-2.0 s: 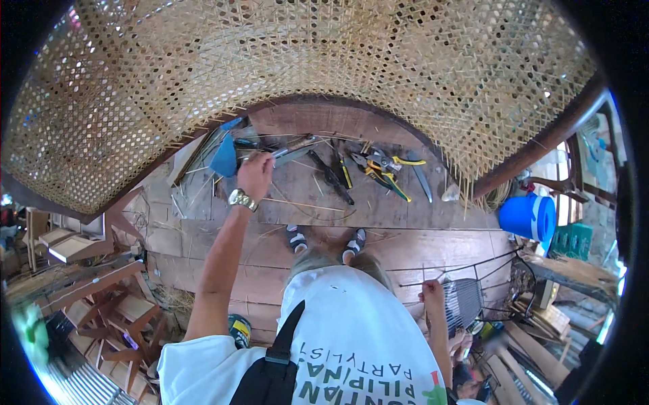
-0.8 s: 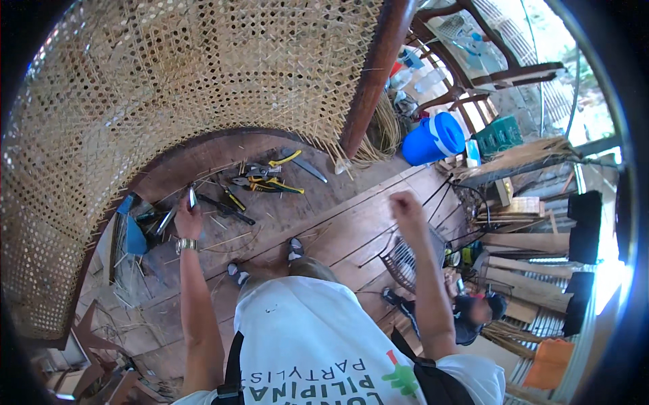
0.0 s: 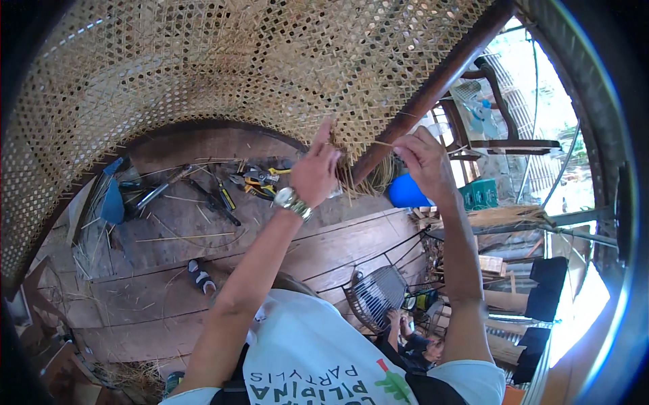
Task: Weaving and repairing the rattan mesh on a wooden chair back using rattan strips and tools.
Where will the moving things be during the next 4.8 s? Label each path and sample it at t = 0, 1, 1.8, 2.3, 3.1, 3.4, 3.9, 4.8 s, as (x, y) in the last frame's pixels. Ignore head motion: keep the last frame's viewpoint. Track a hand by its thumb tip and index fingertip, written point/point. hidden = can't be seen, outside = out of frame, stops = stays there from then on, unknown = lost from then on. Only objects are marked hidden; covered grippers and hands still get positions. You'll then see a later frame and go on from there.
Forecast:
small silver metal tool: hidden (352, 151) (350, 152) (335, 152) (328, 157) (338, 154) (342, 149) (304, 159)
thin rattan strip: (381, 144) hidden hidden hidden hidden hidden (378, 105) (374, 116)
left hand: (319, 160)/(313, 158) (330, 158)/(328, 157) (333, 159)/(328, 155) (329, 153)/(318, 163) (309, 166)/(305, 164) (318, 159)/(314, 158) (323, 156)/(319, 157) (299, 160)/(287, 166)
right hand: (382, 153)/(381, 148) (358, 150)/(363, 151) (357, 151)/(356, 148) (356, 149)/(358, 135) (338, 143)/(338, 141) (341, 145)/(341, 142) (342, 147)/(343, 143) (333, 160)/(333, 153)

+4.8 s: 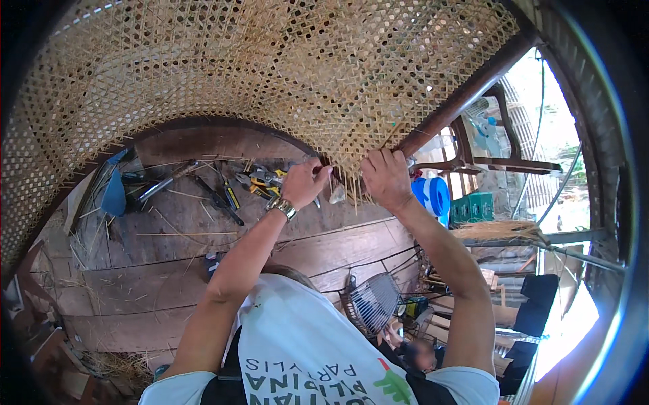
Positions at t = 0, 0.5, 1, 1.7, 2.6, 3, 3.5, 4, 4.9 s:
small silver metal tool: (317, 169) (331, 158) (333, 159) (296, 174) (342, 163) (345, 159) (322, 162) (294, 166) (322, 163)
thin rattan strip: (390, 135) (392, 146) (394, 158) (329, 169) hidden hidden hidden (326, 158) hidden
left hand: (312, 170)/(299, 174) (326, 167)/(310, 162) (321, 166)/(308, 166) (286, 181)/(279, 179) (321, 169)/(315, 171) (328, 164)/(325, 167) (306, 164)/(297, 168) (298, 170)/(292, 171) (316, 163)/(312, 164)
right hand: (347, 173)/(347, 167) (372, 148)/(372, 132) (394, 156)/(403, 160) (359, 168)/(362, 142) (345, 160)/(347, 155) (346, 160)/(347, 154) (341, 167)/(341, 162) (321, 165)/(318, 164) (328, 160)/(332, 157)

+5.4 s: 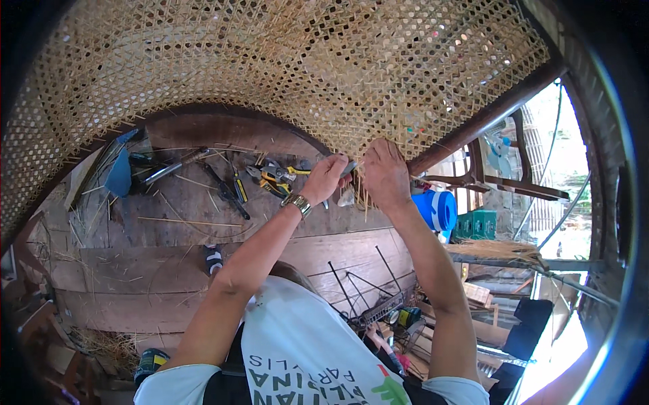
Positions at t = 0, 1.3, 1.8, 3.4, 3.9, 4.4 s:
small silver metal tool: (349, 168) (328, 164) (339, 162) hidden hidden hidden
left hand: (324, 155)/(331, 172) (305, 172)/(303, 170) (318, 168)/(313, 168) (281, 158)/(277, 166) (299, 161)/(297, 161) (319, 179)/(313, 175)
right hand: (345, 168)/(349, 163) (334, 166)/(337, 162) (339, 165)/(341, 154) (306, 181)/(305, 177) (316, 196)/(322, 179) (319, 193)/(328, 173)

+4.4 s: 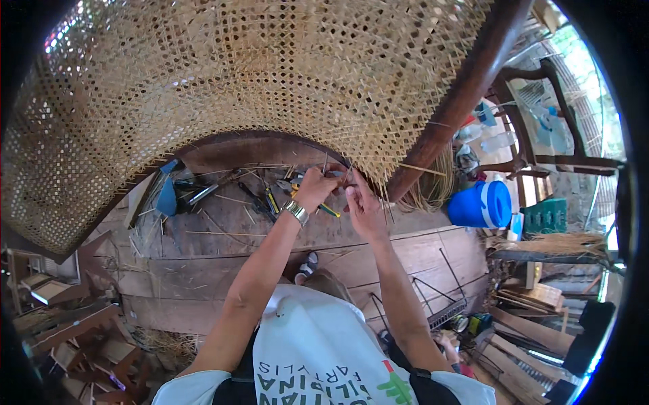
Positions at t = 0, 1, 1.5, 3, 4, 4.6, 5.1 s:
awl with green and yellow handle: (327, 209) (338, 198) (344, 192) (321, 233) (316, 215) (271, 225) hidden
left hand: (328, 180)/(326, 178) (321, 166)/(320, 162) (323, 172)/(314, 168) (319, 173)/(309, 170) (316, 175)/(310, 180) (271, 166)/(269, 166) (322, 171)/(319, 173)
right hand: (330, 194)/(339, 173) (323, 176)/(319, 174) (316, 175)/(310, 175) (286, 231)/(308, 215) (285, 201)/(298, 199) (246, 224)/(265, 201) (316, 169)/(318, 166)

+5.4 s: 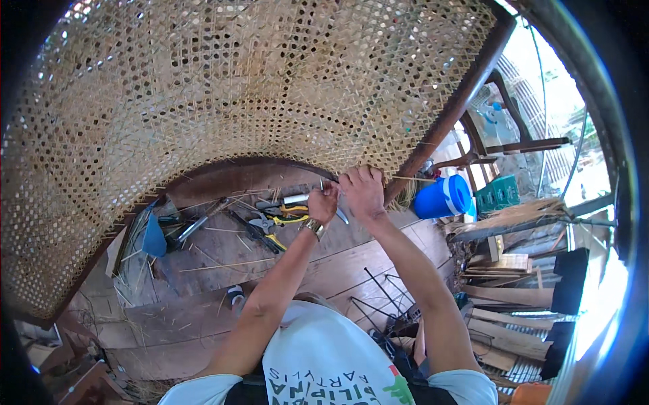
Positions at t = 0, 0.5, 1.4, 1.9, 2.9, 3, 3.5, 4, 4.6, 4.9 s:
right hand: (323, 189)/(326, 185) (325, 189)/(324, 182) (326, 190)/(324, 183) (472, 133)/(478, 126) (449, 109)/(446, 99) (448, 109)/(447, 100) (445, 107)/(442, 99) (455, 116)/(448, 103) (451, 113)/(443, 105) (452, 117)/(445, 111)

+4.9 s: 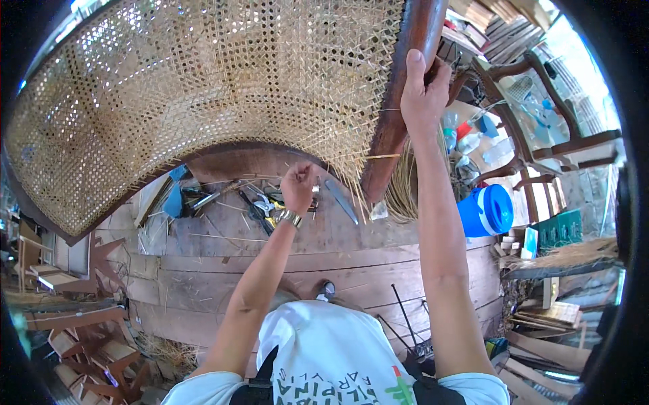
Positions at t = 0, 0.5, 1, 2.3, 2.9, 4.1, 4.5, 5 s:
small silver metal tool: hidden (279, 247) (323, 271) (303, 303) (301, 304) (245, 240) hidden hidden
awl with green and yellow handle: hidden hidden hidden hidden hidden hidden (250, 229) (288, 261)
left hand: (289, 166)/(287, 170) (247, 211)/(265, 213) (290, 171)/(297, 167) (307, 174)/(304, 170) (303, 172)/(303, 167) (227, 216)/(237, 226) (198, 211)/(198, 206) (257, 174)/(261, 163)
right hand: (388, 49)/(401, 55) (344, 205)/(351, 204) (297, 267)/(296, 268) (283, 295)/(287, 288) (282, 295)/(278, 298) (228, 241)/(233, 234) (227, 237)/(235, 210) (261, 257)/(286, 234)

